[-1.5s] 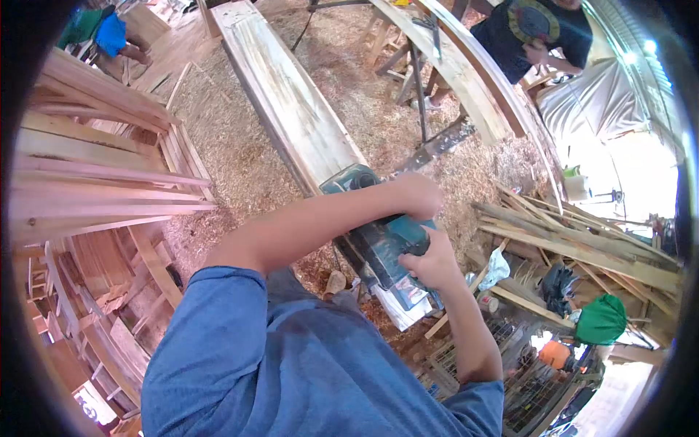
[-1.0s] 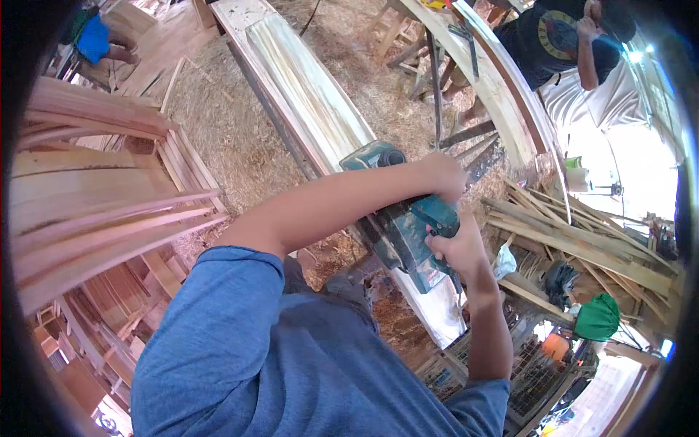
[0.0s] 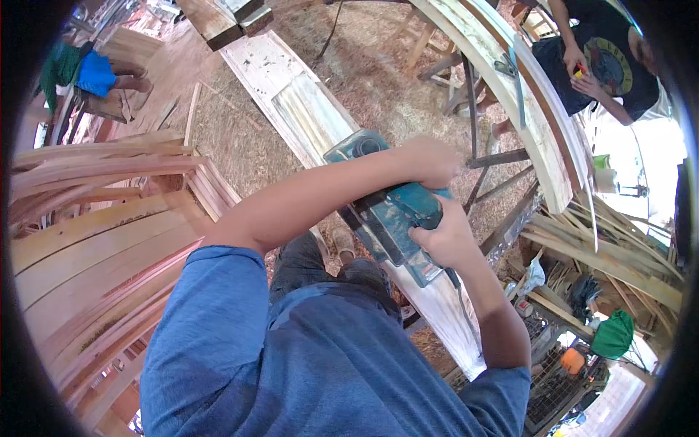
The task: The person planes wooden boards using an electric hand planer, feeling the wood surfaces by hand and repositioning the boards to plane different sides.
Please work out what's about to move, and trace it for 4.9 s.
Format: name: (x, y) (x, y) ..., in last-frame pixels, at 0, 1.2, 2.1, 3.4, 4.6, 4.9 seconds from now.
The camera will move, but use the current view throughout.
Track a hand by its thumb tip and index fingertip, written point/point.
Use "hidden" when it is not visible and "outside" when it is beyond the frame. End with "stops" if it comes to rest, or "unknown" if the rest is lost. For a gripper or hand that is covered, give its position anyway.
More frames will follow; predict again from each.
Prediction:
teal electric hand planer: (391, 208) (291, 83) (460, 302) (421, 421) (509, 361) (511, 360)
wooden board with dark knot: (377, 208) (377, 208) (377, 208) (429, 293) (447, 315) (450, 334)
left hand: (454, 179)/(436, 174) (331, 29)/(331, 29) (264, 35)/(271, 33) (452, 358)/(482, 337) (471, 366)/(464, 364) (480, 372)/(467, 367)
right hand: (413, 230)/(415, 208) (286, 49)/(293, 40) (450, 354)/(459, 341) (427, 428)/(428, 428) (524, 356)/(525, 356) (524, 357)/(524, 356)

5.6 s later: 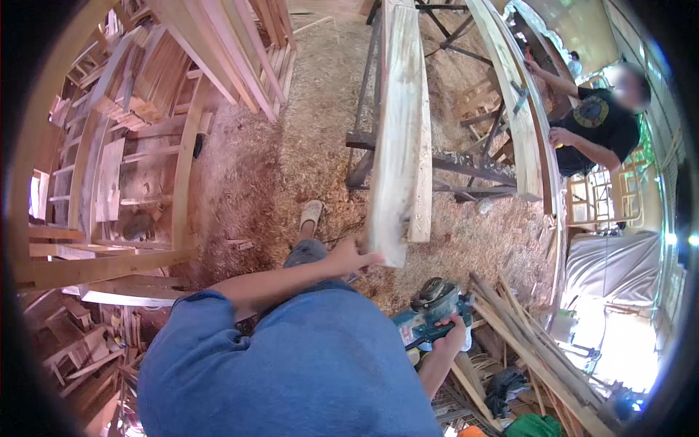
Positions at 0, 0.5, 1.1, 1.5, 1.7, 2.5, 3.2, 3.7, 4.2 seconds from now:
teal electric hand planer: (434, 315) (428, 321) (435, 330) (436, 332) (441, 330) (406, 327) (413, 277) (422, 212) (421, 150)
wooden board with dark knot: (398, 137) (393, 139) (442, 150) (428, 155) stops
left hand: (381, 258)/(363, 246) (342, 222)/(331, 233) (388, 225)/(419, 239) (388, 238)/(405, 272) (380, 250)/(366, 266) (459, 338)/(464, 328) (456, 286)/(455, 282) (475, 226)/(467, 221) (475, 161)/(466, 159)
right hand: (453, 315)/(454, 315) (453, 321)/(453, 323) (456, 330)/(457, 332) (457, 335)/(458, 334) (458, 336)/(462, 331) (412, 357)/(419, 351) (422, 298)/(427, 289) (433, 216)/(435, 210) (433, 139)/(434, 140)

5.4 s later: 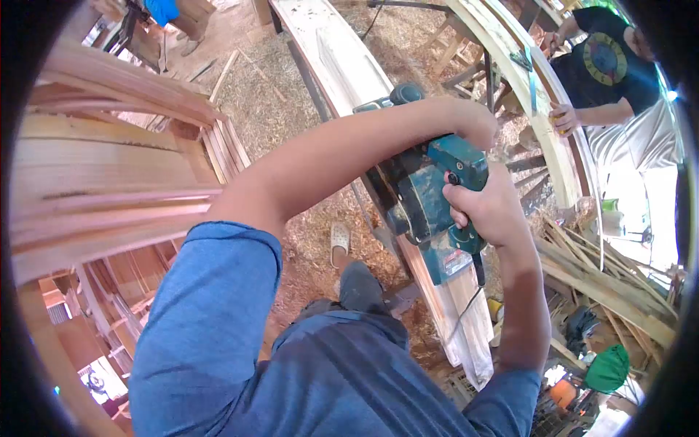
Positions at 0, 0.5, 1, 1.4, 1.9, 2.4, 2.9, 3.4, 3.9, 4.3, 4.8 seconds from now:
teal electric hand planer: (428, 188) (402, 141) (377, 106) (352, 63) (323, 26) (370, 54) (388, 374) (359, 394) (405, 411) (513, 347) (511, 250)
wooden board with dark knot: (382, 147) (382, 147) (382, 147) (382, 147) (382, 147) (382, 147) (382, 147) (439, 247) (406, 178) (392, 160) (365, 132)
left hand: (493, 144)/(484, 140) (471, 107)/(459, 108) (447, 76)/(437, 81) (416, 34)/(406, 40) outside/(371, 3) outside (457, 213)/(466, 209) (445, 305)/(465, 274) (377, 182)/(393, 152) (376, 176)/(388, 143) (373, 176)/(382, 140)
right hand: (447, 190)/(452, 180) (427, 134)/(428, 124) (392, 89)/(394, 81) (357, 34)/(362, 31) outside (362, 48)/(377, 45) (385, 396)/(393, 401) (369, 416)/(372, 418) (418, 419)/(421, 418) (525, 354)/(527, 352) (536, 237)/(535, 239)

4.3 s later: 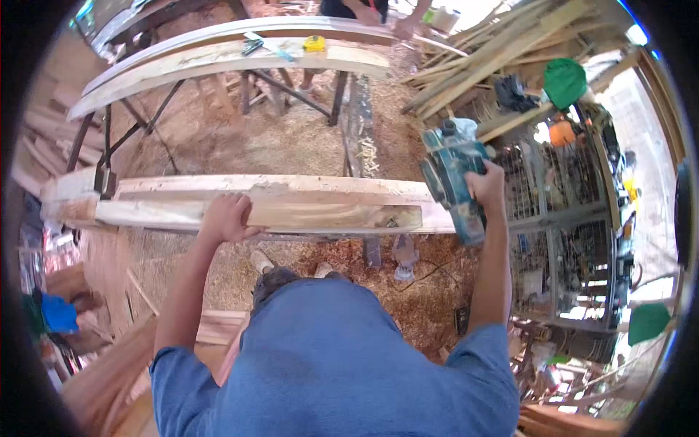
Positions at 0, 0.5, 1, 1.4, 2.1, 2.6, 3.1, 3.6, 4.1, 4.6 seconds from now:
teal electric hand planer: (457, 180) (383, 144) stops
wooden board with dark knot: (257, 213) (243, 214) (233, 213) (225, 211) (224, 214) (225, 217) (222, 215) (207, 215) (177, 232) (111, 221)
left hand: (262, 230)/(244, 209) (261, 232)/(241, 211) (262, 232)/(240, 210) (262, 232)/(240, 212) (262, 231)/(241, 209) (259, 224)/(238, 211) (241, 198)/(225, 197) (178, 198)/(159, 229) (172, 226)/(173, 229) (116, 227)/(122, 225)
right hand: (469, 173)/(469, 170) (381, 118)/(382, 120) (396, 184)/(400, 183) (391, 189)/(395, 195) (389, 188)/(394, 195) (416, 204)/(422, 206) (411, 200)/(416, 202) (410, 204)/(408, 205) (378, 214)/(376, 214) (268, 213)/(272, 213)

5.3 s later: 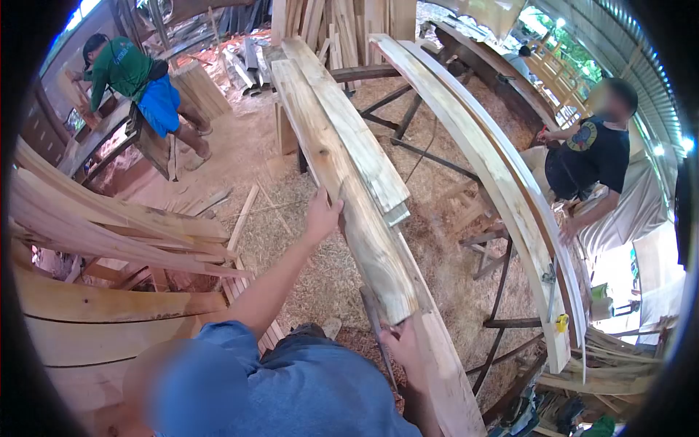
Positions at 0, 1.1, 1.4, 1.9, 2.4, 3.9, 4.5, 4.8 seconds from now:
wooden board with dark knot: (347, 191) (307, 108) stops
left hand: (340, 203)/(326, 186) (323, 322)/(322, 315) (359, 365)/(357, 358) outside outside outside outside outside
right hand: (381, 334)/(398, 309) (444, 411)/(438, 408) outside outside outside unknown

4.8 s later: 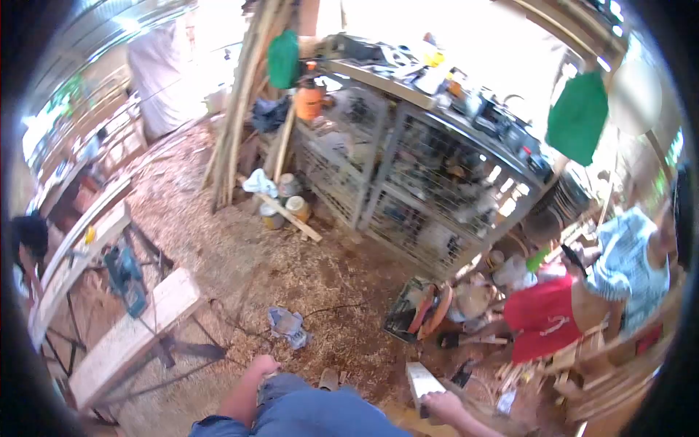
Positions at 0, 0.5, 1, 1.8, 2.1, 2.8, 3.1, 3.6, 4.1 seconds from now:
pale rough wooden board: (428, 393) (381, 389) (329, 379) (189, 385) (168, 372) (132, 365) (134, 370) (136, 373) (144, 394)
left hand: (281, 366)/(274, 364) (250, 397)/(247, 399) (242, 408)/(255, 411) (138, 414)/(145, 399) (117, 388)/(132, 386) (80, 384)/(94, 388) (82, 385)/(95, 388) (79, 387)/(91, 387) (89, 390)/(95, 386)
right hand: (431, 413)/(430, 403) (387, 406)/(388, 393) outside (237, 383)/(244, 371) (205, 348)/(212, 344) (128, 329)/(131, 334) (120, 331)/(126, 333) (137, 328)/(137, 330) (145, 350)/(148, 352)

